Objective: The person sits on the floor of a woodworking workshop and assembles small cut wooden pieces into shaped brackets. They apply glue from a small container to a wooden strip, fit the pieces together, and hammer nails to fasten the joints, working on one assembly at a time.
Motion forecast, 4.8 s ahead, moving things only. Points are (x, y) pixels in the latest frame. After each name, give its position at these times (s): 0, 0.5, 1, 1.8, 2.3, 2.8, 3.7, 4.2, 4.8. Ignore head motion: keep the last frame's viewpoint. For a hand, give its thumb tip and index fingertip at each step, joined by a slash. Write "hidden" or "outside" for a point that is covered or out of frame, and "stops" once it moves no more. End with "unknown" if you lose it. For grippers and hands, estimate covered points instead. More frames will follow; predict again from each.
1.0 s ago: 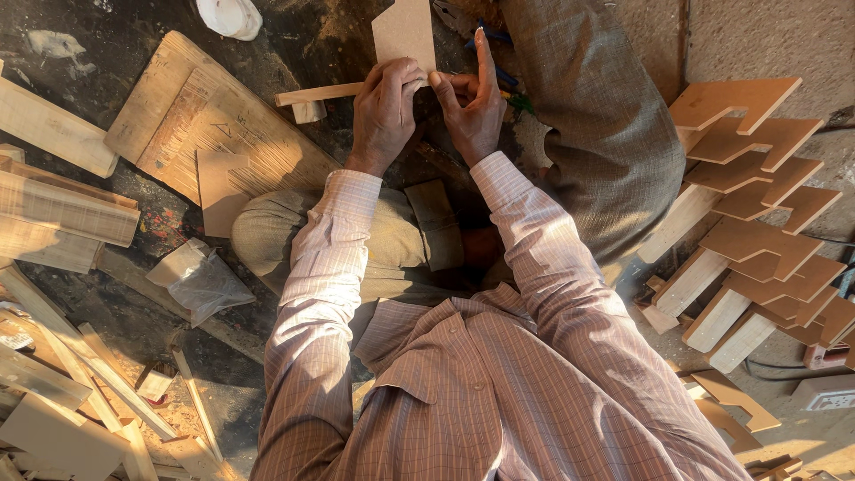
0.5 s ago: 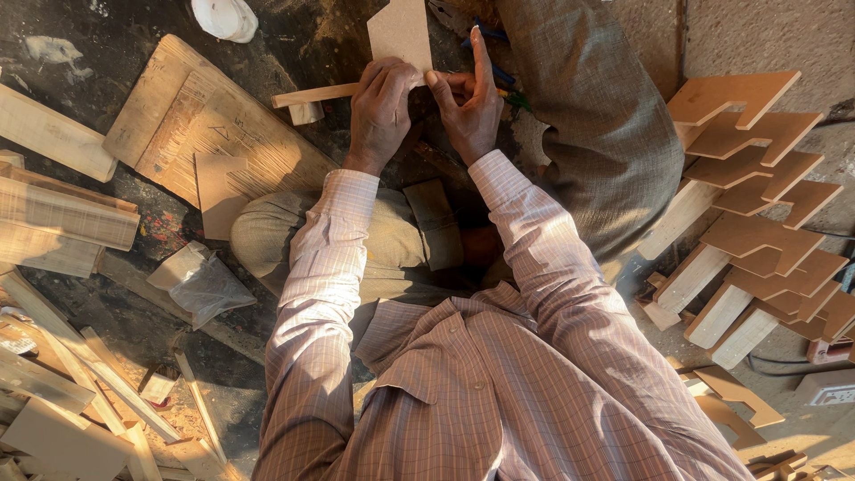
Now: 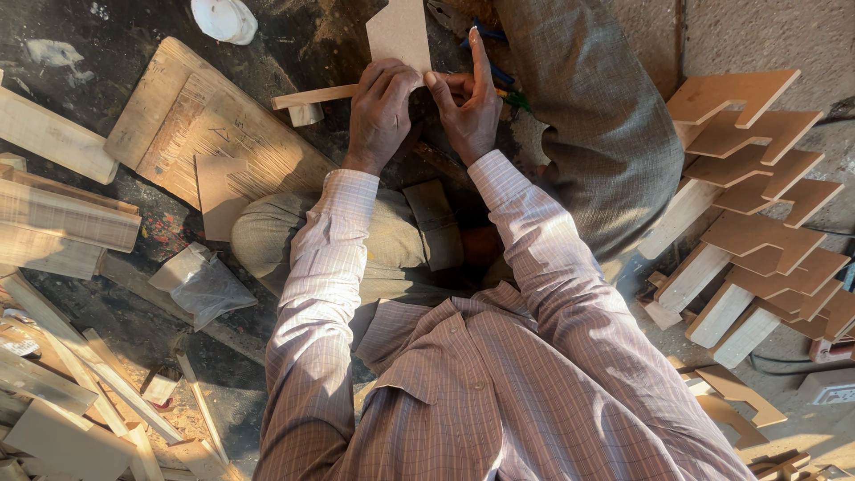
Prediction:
hammer with wooden handle: hidden (432, 157) (434, 164) (442, 114) (440, 112) (442, 118) (447, 117) (444, 106) (444, 42)
left hand: (409, 84)/(412, 77) (408, 83)/(413, 78) (404, 83)/(401, 73) (408, 82)/(398, 72) (404, 85)/(398, 73) (404, 87)/(396, 76) (401, 88)/(395, 79) (402, 85)/(396, 76) (403, 104)/(392, 60)
right hand: (428, 77)/(478, 29) (443, 80)/(492, 37) (445, 188)/(470, 130) (454, 148)/(465, 101) (458, 147)/(468, 101) (455, 147)/(468, 107) (455, 149)/(473, 104) (454, 141)/(475, 88) (419, 78)/(471, 14)

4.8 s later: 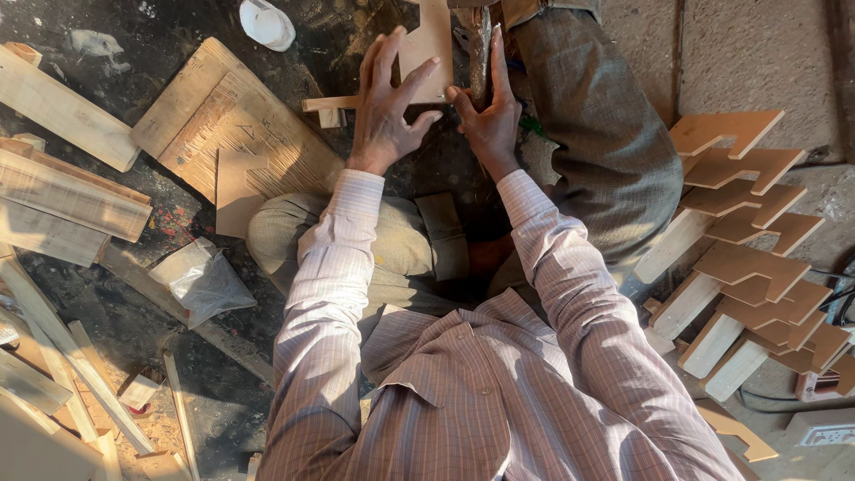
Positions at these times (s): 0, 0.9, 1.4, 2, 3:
hammer with wooden handle: (478, 56) (477, 58) (449, 65) (466, 62) (489, 64)
right hand: (448, 91)/(501, 36) (447, 91)/(500, 39) (447, 102)/(467, 48) (455, 104)/(484, 42) (469, 107)/(510, 54)

